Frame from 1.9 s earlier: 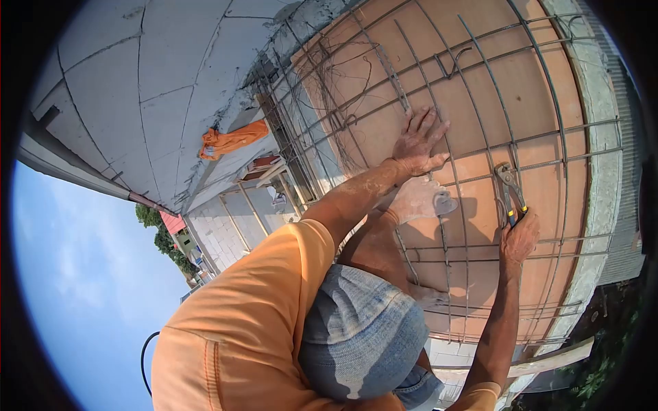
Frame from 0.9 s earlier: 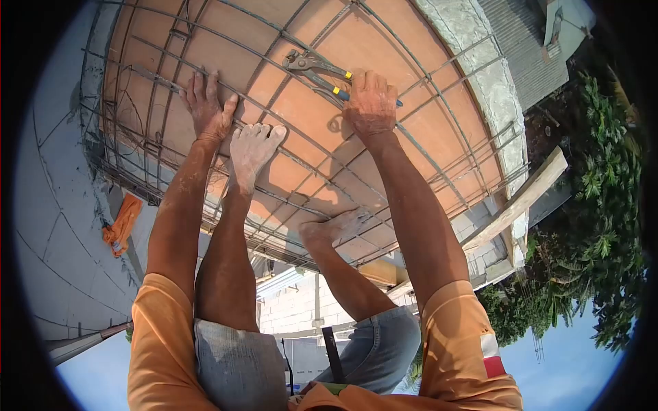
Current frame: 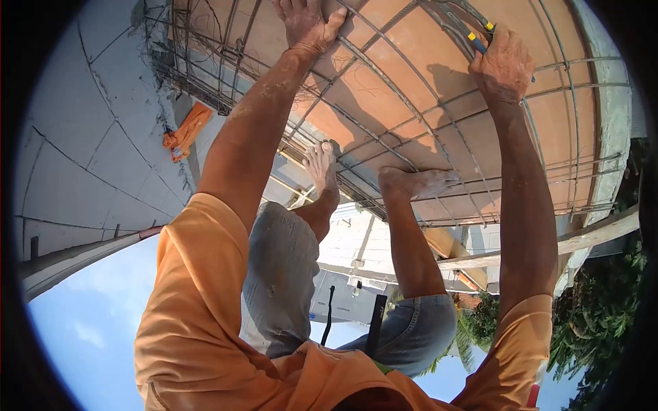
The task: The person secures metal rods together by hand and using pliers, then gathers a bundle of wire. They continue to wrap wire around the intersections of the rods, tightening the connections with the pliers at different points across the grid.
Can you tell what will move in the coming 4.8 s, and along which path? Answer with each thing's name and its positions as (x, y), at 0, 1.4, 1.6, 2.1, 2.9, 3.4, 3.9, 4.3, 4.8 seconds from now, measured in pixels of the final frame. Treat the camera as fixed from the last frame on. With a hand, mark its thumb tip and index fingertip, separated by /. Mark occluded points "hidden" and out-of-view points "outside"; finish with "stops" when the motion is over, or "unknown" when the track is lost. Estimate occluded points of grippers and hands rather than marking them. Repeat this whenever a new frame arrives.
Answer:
pliers with blue and yellow handles: (465, 23) (465, 20) (466, 20) (462, 15) (462, 15) (454, 13) stops
bundle of thin tie wire: (236, 57) (236, 57) (236, 57) (236, 57) (236, 57) (236, 57) (239, 40) (240, 37) (168, 92)
left hand: (347, 13)/outside (347, 16)/outside (344, 16)/outside (338, 19)/outside (334, 22)/outside (182, 36)/(148, 18) (190, 37)/(170, 39) (200, 38)/(170, 43) (115, 116)/(115, 112)

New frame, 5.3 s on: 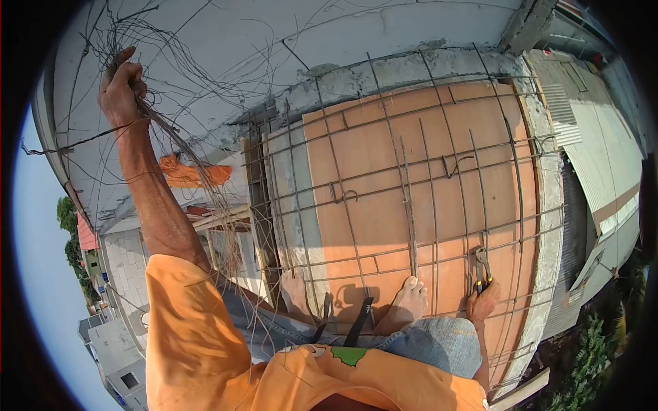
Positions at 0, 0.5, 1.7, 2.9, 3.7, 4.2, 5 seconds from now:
bundle of thin tie wire: (159, 118) (125, 140) (134, 180) (115, 207) (192, 83) (237, 83) (143, 155)
left hand: (134, 62)/(135, 47) (80, 112)/(74, 105) (91, 151)/(90, 139) (77, 182)/(77, 167) (178, 47)/(176, 26) (226, 42)/(228, 18) (108, 131)/(104, 124)
right hand: (478, 286)/(492, 276) (478, 288)/(492, 275) (442, 165)/(448, 154) (383, 118)/(381, 116) (450, 165)/(445, 157) (467, 169)/(465, 163) (469, 181)/(469, 177)

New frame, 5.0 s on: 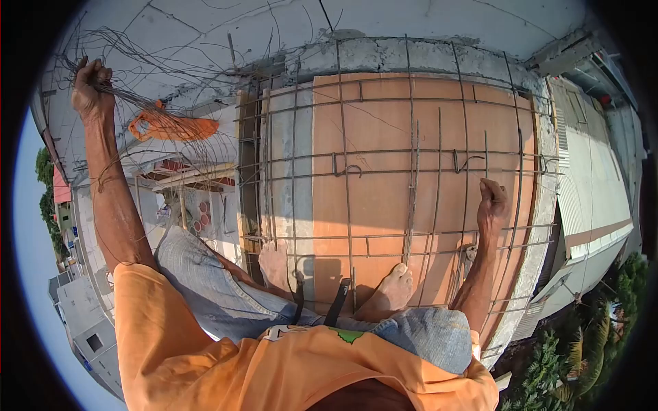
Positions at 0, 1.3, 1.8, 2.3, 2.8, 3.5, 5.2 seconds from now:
bundle of thin tie wire: (129, 95) (193, 77) (164, 61) (172, 84) (143, 117) (149, 120) hidden
left hand: (95, 62)/(92, 55) (145, 40)/(148, 35) (146, 36)/(146, 36) (123, 61)/(126, 64) (100, 112)/(103, 112) (85, 134)/(87, 134) unknown
right hand: (480, 182)/(482, 178) (344, 133)/(341, 116) (173, 174)/(170, 151) (215, 101)/(204, 91) (415, 116)/(407, 84) (590, 252)/(595, 247) unknown

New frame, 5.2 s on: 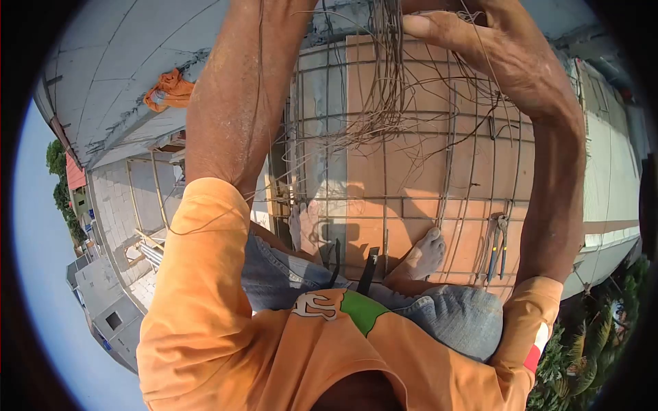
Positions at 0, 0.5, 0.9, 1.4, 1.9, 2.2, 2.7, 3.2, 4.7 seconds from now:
bundle of thin tie wire: hidden hidden hidden hidden hidden (547, 319) (569, 291) (552, 252) (536, 244)

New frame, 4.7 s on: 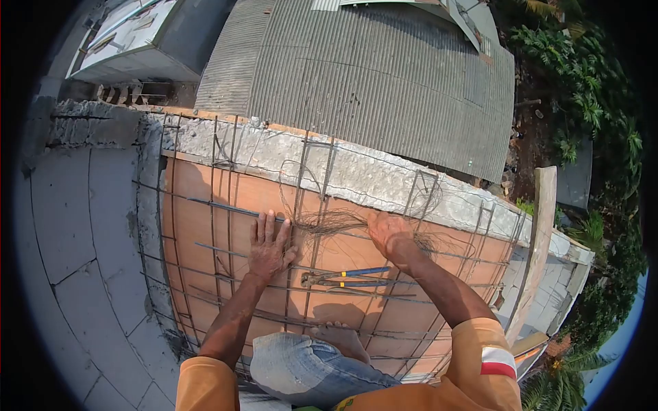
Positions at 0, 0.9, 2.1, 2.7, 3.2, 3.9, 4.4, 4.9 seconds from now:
bundle of thin tie wire: (355, 219) (347, 223) (404, 238) (444, 279) (439, 294) (477, 315) (481, 314) (493, 282)
left hand: (295, 244)/(286, 218) (295, 244)/(286, 217) (251, 320)/(244, 311) (245, 313)/(247, 310) (247, 303)/(251, 299) (251, 301)/(253, 296) (262, 308)/(263, 307) (264, 310)/(265, 308)
right hand: (379, 227)/(378, 221) (376, 225)/(373, 219) (388, 219)/(400, 211) (449, 256)/(459, 255) (439, 264)/(445, 262) (507, 286)/(520, 278) (502, 285)/(519, 277) (492, 250)/(508, 241)

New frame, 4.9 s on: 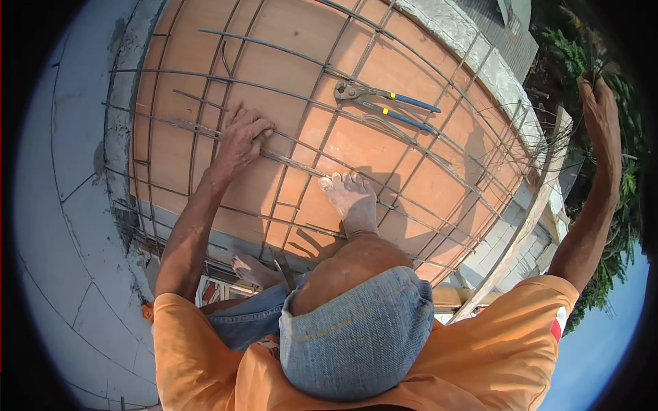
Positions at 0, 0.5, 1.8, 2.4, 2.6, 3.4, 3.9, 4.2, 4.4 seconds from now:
bundle of thin tie wire: (576, 118) outside (134, 119) (76, 176) (73, 209) (79, 236) (81, 233) (97, 285) (108, 306)
short steel rebar rod: (324, 155) (324, 155) (324, 155) (324, 155) (324, 155) (309, 155) (312, 133) (311, 50) (323, 35)
left hand: (267, 129)/(271, 124) (99, 88)/(129, 47) (104, 97)/(110, 69) (65, 166)/(61, 158) (79, 204)/(73, 195) (91, 232)/(85, 223) (91, 231)/(86, 220) (76, 272)/(68, 263) (80, 296)/(71, 288)

